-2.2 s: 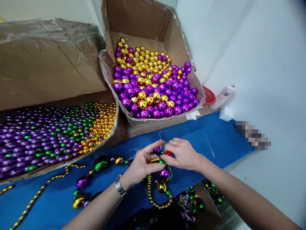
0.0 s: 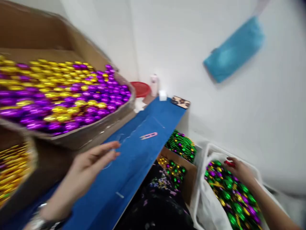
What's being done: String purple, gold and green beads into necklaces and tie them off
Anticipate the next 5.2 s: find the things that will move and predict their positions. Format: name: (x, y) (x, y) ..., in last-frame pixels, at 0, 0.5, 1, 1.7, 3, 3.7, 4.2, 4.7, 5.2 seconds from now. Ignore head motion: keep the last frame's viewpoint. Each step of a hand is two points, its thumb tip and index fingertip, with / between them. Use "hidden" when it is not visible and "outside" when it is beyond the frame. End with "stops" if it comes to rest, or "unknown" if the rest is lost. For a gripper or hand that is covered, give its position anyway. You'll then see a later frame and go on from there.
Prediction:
red lighter: (229, 164) (129, 160) (123, 164) stops
white thread: (127, 134) (127, 134) (88, 173) (87, 170) (88, 170) (84, 167) (83, 168) (79, 169) (80, 170)
left hand: (112, 162)/(117, 152) (86, 228)/(98, 209) outside (37, 221)/(43, 223) (65, 195)/(69, 195) (73, 195)/(78, 200) (74, 196)/(82, 197) (73, 197)/(78, 204) (66, 202)/(70, 204)
right hand: (220, 162)/(222, 160) (131, 162)/(130, 159) (91, 192)/(97, 194) (85, 183)/(89, 186) (88, 197)/(84, 191) (77, 189)/(80, 186) (78, 182)/(85, 186) (80, 189)/(66, 188) (79, 187)/(79, 194)

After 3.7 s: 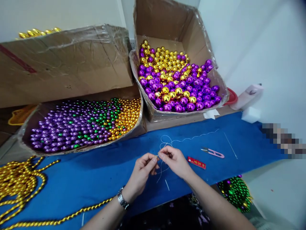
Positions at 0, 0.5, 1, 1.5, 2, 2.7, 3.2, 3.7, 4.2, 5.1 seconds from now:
long strand of small gold beads: (17, 185) (15, 188) (8, 192) (1, 193) outside outside outside outside outside outside
left hand: (159, 158)/(158, 164) (159, 160)/(160, 163) (158, 159)/(157, 166) (155, 159)/(153, 161) (158, 160)/(158, 164) (159, 162)/(157, 167) (157, 159)/(160, 161) (155, 158)/(157, 162) (142, 166)/(143, 162) (107, 198)/(107, 191)
right hand: (159, 154)/(159, 153) (163, 151)/(163, 156) (165, 159)/(158, 150) (165, 157)/(160, 160) (159, 164)/(154, 156) (160, 158)/(156, 156) (161, 159)/(155, 158) (170, 144)/(168, 147) (157, 154)/(156, 149) (167, 166)/(168, 166)

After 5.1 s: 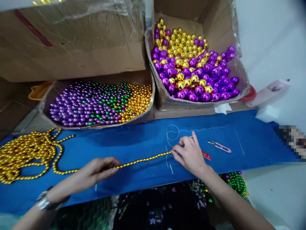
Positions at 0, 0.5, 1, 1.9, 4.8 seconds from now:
pink thread snips: (220, 147) (220, 147) (220, 147) (220, 147) (204, 141)
long strand of small gold beads: (28, 153) (40, 151) (25, 157) (18, 159) (45, 145)
white thread: (173, 133) (173, 134) (173, 134) (173, 134) (150, 134)
left hand: (118, 170)/(118, 165) (97, 187)/(103, 185) (94, 186)/(95, 187) (94, 176)/(96, 176) (99, 142)/(98, 143)
right hand: (173, 151)/(174, 152) (175, 166)/(176, 168) (176, 170)/(178, 170) (175, 162)/(176, 163) (210, 144)/(203, 140)

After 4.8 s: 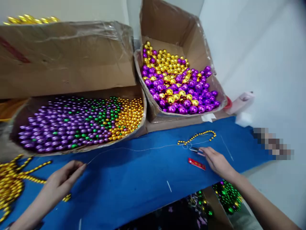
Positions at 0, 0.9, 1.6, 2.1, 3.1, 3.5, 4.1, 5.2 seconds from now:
pink thread snips: (197, 151) (174, 142) (213, 191) (290, 207) (261, 210) (244, 198) (214, 160) (211, 161)
white thread: (143, 149) (154, 151) (183, 182) (226, 186) (202, 152) (204, 153) (197, 134) (180, 148)
long beading needle: (227, 148) (227, 148) (227, 148) (227, 148) (227, 148) (227, 148) (227, 148) (211, 162)
left hand: (85, 168)/(83, 169) (102, 168)/(100, 169) (200, 164)/(203, 174) (237, 186)/(234, 189) (248, 188)/(242, 189) (251, 192)/(247, 195) (226, 138)/(218, 134) (191, 156)/(190, 156)
right hand: (203, 154)/(196, 150) (173, 146)/(173, 141) (207, 195)/(204, 197) (288, 202)/(273, 199) (281, 224)/(271, 211) (261, 207)/(252, 201) (222, 165)/(220, 157) (215, 157)/(210, 156)

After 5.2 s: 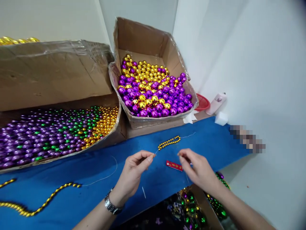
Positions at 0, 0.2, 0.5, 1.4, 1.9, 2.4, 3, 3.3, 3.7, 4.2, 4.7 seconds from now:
short strand of small gold beads: (169, 142) (169, 142) (169, 142) (169, 142) (169, 142) (169, 142) (172, 119) (165, 133) stops
white thread: (156, 152) (157, 153) (156, 154) (156, 154) (157, 154) (156, 153) (176, 102) (154, 131) (136, 168) (135, 164) (133, 160)
long beading needle: (182, 163) (160, 159) (160, 160) (160, 162) (160, 165) (175, 182) outside (212, 3) (160, 95) (134, 143) (129, 142)
left hand: (154, 158)/(155, 158) (156, 160)/(157, 160) (155, 161)/(157, 161) (155, 162)/(157, 161) (157, 160)/(158, 159) (154, 150)/(154, 153) (160, 130)/(158, 133) (155, 140)/(154, 144) (100, 151)/(108, 150) (95, 132)/(96, 134) (103, 132)/(102, 132)
right hand: (183, 158)/(179, 157) (169, 169)/(163, 167) (168, 169)/(163, 168) (168, 169)/(162, 168) (166, 170)/(160, 169) (159, 165)/(153, 160) (215, 33)/(207, 44) (200, 16)/(190, 29) (148, 131)/(146, 132) (139, 152)/(136, 152) (136, 148)/(134, 150)

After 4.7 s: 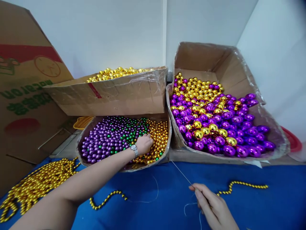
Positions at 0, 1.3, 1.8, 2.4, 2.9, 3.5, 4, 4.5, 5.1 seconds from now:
white thread: (192, 207) hidden (193, 214) (191, 211) (189, 210) (189, 209) (208, 217) (214, 216) (199, 212)
long beading needle: (182, 173) (215, 168) (187, 172) (180, 173) (174, 169) (173, 169) (188, 161) (207, 161) (185, 165)
small green bead: hidden hidden hidden hidden (155, 147) (158, 151) (198, 176) (216, 176) (196, 180)
large gold bead: hidden hidden hidden hidden hidden hidden hidden (203, 128) (175, 144)
right hand: (197, 193)/(190, 190) (227, 190)/(219, 178) (199, 194)/(192, 187) (193, 192)/(185, 187) (189, 189)/(182, 182) (189, 190)/(182, 184) (205, 186)/(197, 182) (223, 191)/(213, 180) (205, 195)/(198, 183)

